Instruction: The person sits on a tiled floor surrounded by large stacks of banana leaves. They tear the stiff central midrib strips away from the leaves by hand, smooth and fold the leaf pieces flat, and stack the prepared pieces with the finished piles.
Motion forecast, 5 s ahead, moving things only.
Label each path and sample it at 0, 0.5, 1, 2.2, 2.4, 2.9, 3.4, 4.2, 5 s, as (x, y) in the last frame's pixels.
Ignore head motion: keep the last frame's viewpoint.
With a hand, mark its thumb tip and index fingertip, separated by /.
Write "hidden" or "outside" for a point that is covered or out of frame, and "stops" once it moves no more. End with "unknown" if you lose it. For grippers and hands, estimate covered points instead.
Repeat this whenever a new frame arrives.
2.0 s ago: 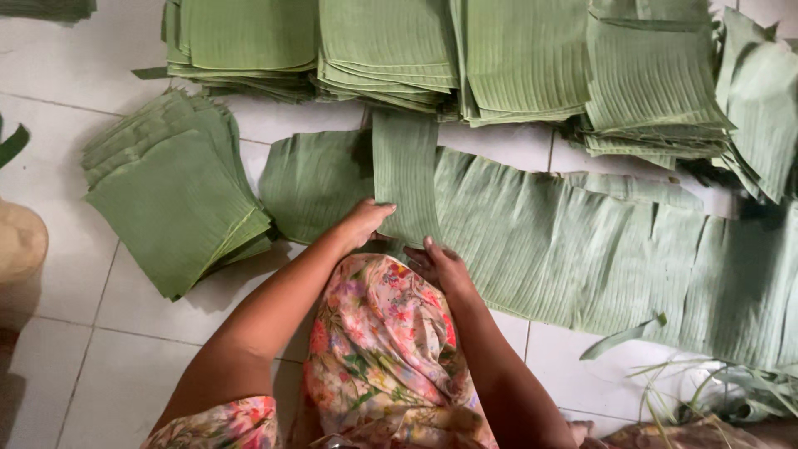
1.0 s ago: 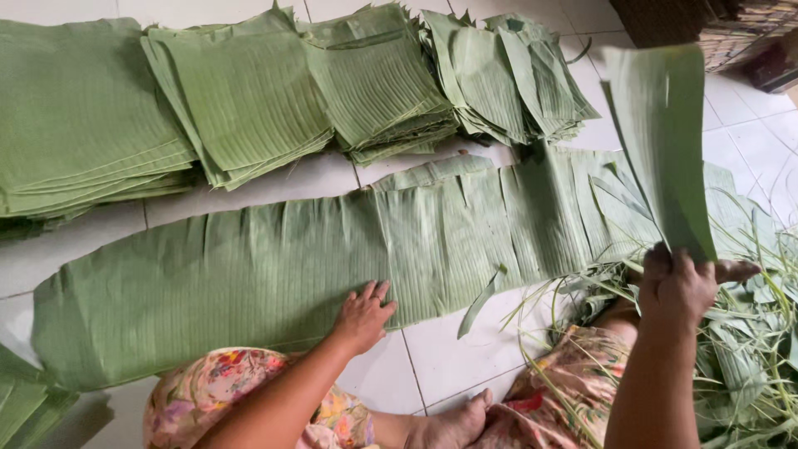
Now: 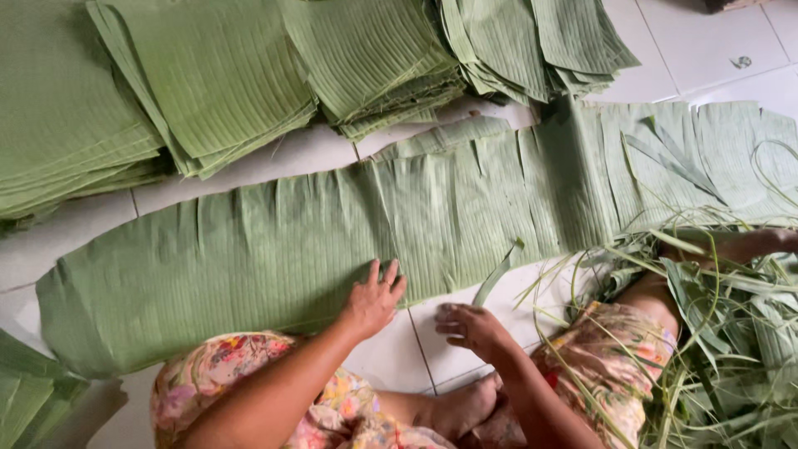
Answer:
long banana leaf: (418, 224) (530, 198) (521, 199) (514, 218) (535, 220) (536, 192) (492, 211) (508, 199) (480, 205)
rectangular banana leaf piece: hidden hidden hidden hidden hidden (456, 217) (588, 169) (512, 60) (512, 60)
left hand: (392, 313)/(401, 278) (385, 296)/(393, 247) (387, 285)/(394, 253) (404, 267)/(404, 237) (406, 266)/(407, 233) (406, 230)/(398, 211) (399, 240)/(394, 234) (400, 231)/(386, 236) (391, 246)/(389, 213)
right hand: (458, 300)/(445, 302) (567, 211)/(567, 213) (580, 251)/(575, 246) (505, 301)/(504, 312) (591, 289)/(575, 282) (415, 298)/(425, 294) (665, 193)/(670, 194) (481, 255)/(467, 268) (559, 144)/(558, 140)

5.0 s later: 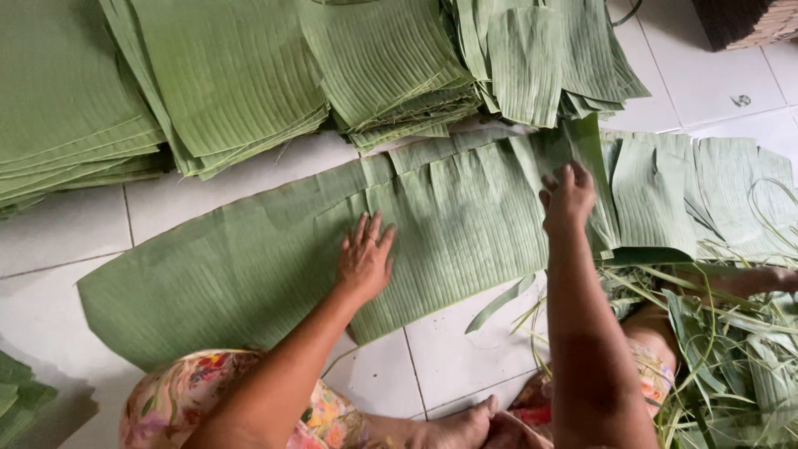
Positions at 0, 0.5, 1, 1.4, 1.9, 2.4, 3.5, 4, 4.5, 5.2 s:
long banana leaf: (486, 224) (485, 230) (490, 218) (486, 214) (487, 228) (483, 223) (510, 238) (512, 283) (456, 222) (456, 221)
left hand: (388, 257)/(388, 224) (393, 267)/(399, 243) (401, 264)/(412, 247) (403, 265)/(410, 240) (410, 284)/(421, 253) (408, 279)/(419, 249) (424, 304)/(434, 278) (412, 248)/(416, 215) (402, 259)/(406, 231) (407, 287)/(418, 272)
right hand: (563, 167)/(562, 163) (554, 116)/(550, 109) (413, 339)/(401, 331) (444, 318)/(447, 312) (399, 350)/(392, 357) (441, 423)/(445, 420) (532, 334)/(533, 340) (492, 382)/(488, 386) (373, 378)/(371, 387) (481, 311)/(476, 307)

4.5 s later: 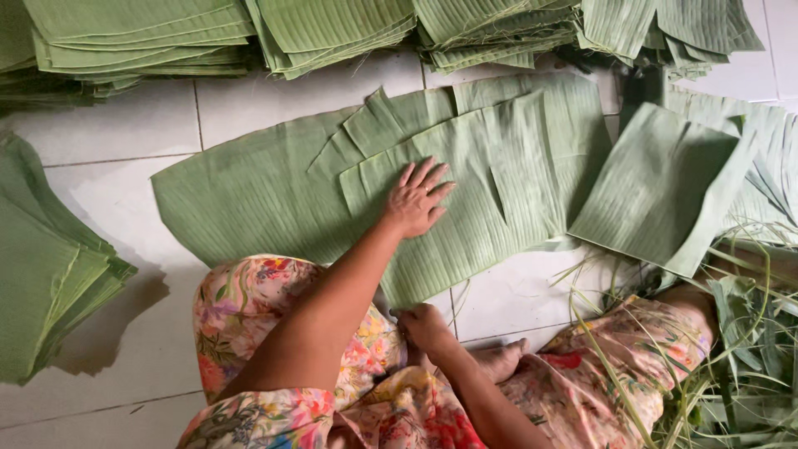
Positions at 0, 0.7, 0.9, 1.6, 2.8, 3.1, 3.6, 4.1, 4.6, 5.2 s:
long banana leaf: (505, 175) (503, 175) (506, 179) (551, 203) (579, 173) (579, 173) (579, 173) (579, 173) (570, 180) (585, 186)
torn banana leaf strip: hidden hidden hidden hidden (452, 274) (462, 273) (395, 221) (400, 169) (400, 169) (406, 183)
left hand: (445, 205)/(452, 178) (444, 235)/(457, 222) (445, 239)/(455, 226) (435, 159)/(424, 128) (472, 256)/(470, 231) (465, 284)/(463, 271) (390, 202)/(391, 202) (434, 224)/(460, 212) (440, 229)/(458, 218) (387, 193)/(360, 182)
right hand: (400, 315)/(397, 323) (513, 268)/(509, 264) (495, 254)/(495, 260) (464, 298)/(458, 305) (500, 294)/(494, 298) (527, 289)/(524, 297) (551, 297)/(552, 298) (512, 273)/(510, 267) (540, 245)/(538, 249) (494, 256)/(490, 255)

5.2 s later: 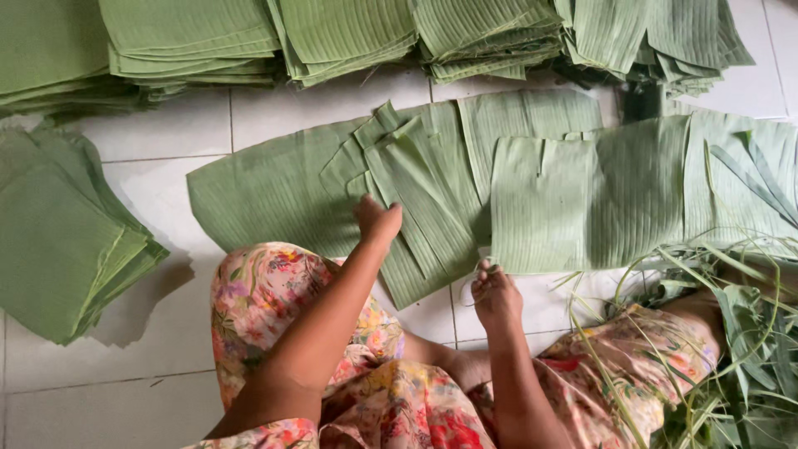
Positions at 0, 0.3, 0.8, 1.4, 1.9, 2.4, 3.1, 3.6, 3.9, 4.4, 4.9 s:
long banana leaf: (592, 200) (583, 192) (587, 190) (551, 193) (552, 190) (560, 182) (563, 180) (625, 201) (707, 180) (584, 180) (574, 187)
torn banana leaf strip: (418, 193) (428, 192) (445, 187) (333, 137) stops
thin leaf midrib strip: hidden hidden hidden hidden hidden (511, 264) (498, 262) (660, 296) (667, 319) (422, 309) (512, 358)
left hand: (399, 202)/(374, 192) (427, 210)/(415, 216) (454, 203)/(426, 190) (400, 172)/(384, 139) (447, 232)/(459, 208) (451, 240)/(462, 209) (452, 244)/(462, 209) (453, 246)/(463, 210) (459, 227)/(464, 196) (434, 176)/(425, 145) (449, 227)/(459, 202)
right hand: (502, 267)/(498, 266) (484, 254)/(479, 252) (491, 257)/(483, 256) (427, 296)/(424, 300) (498, 351)/(494, 347) (518, 256)/(508, 255) (520, 249)/(512, 254) (691, 268)/(676, 258) (682, 295)/(662, 297) (423, 300)/(419, 309) (514, 368)/(514, 362)

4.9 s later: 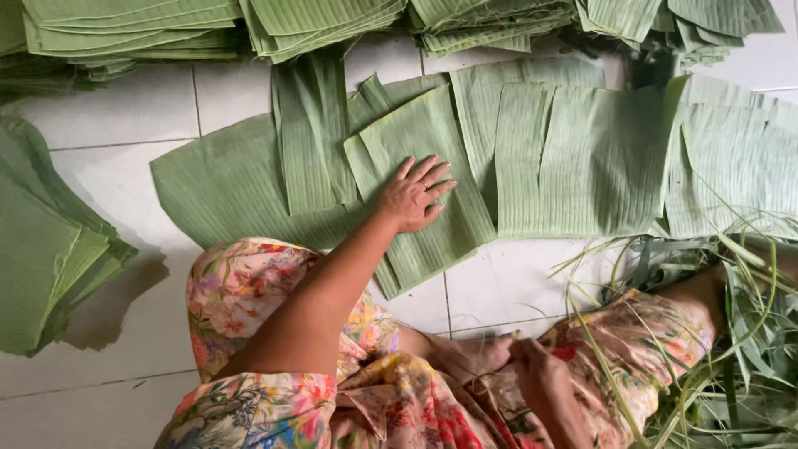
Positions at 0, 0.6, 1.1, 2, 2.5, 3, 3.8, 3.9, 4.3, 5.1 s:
long banana leaf: (580, 162) (580, 162) (568, 164) (556, 205) (537, 182) (514, 168) (459, 183) (627, 263) stops
torn banana leaf strip: hidden hidden hidden hidden (463, 195) (391, 140) (295, 147) stops
thin leaf midrib strip: (505, 339) (517, 355) (479, 274) (536, 325) (441, 287) (460, 305) (448, 299) (450, 308) (408, 310) (508, 288)
left hand: (441, 207)/(452, 180) (441, 207)/(449, 182) (453, 229)/(469, 206) (461, 224)/(466, 173) (461, 184)/(455, 178) (386, 122)/(380, 125) (387, 123)/(372, 95) (426, 158)/(421, 125) (439, 208)/(446, 173) (437, 206)/(445, 171)
right hand: (507, 349)/(506, 343) (567, 355)/(561, 346) (502, 241)/(497, 246) (556, 311)/(552, 317) (455, 276)/(452, 281) (475, 288)/(468, 290) (477, 249)/(475, 258) (461, 257)/(460, 267) (418, 297)/(410, 308) (530, 278)/(519, 267)

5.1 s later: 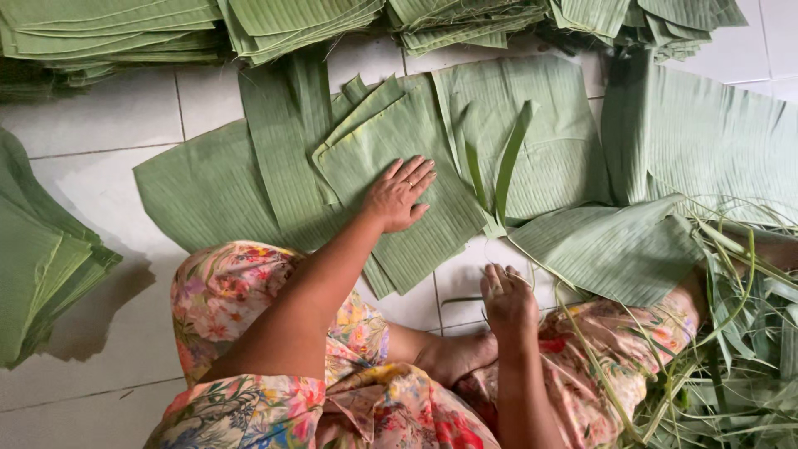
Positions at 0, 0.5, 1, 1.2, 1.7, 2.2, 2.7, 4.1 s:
long banana leaf: (611, 252) (635, 244) (456, 172) (439, 182) (427, 189) (427, 190) (423, 189) (409, 199)
thin leaf midrib strip: (499, 284) (576, 272) (448, 297) (441, 299) (440, 300) (436, 317) (537, 328) (645, 320)
left hand: (426, 206)/(432, 171) (427, 209)/(433, 173) (427, 162)/(437, 160) (369, 112)/(380, 120) (433, 200)/(440, 167) (431, 202)/(437, 170) (435, 200)/(438, 171) (440, 200)/(444, 169)
right hand: (520, 274)/(508, 264) (630, 258)/(623, 255) (453, 284)/(452, 293) (430, 281)/(423, 289) (419, 284)/(419, 296) (432, 306)/(428, 304) (570, 308)/(579, 304) (703, 316)/(714, 314)

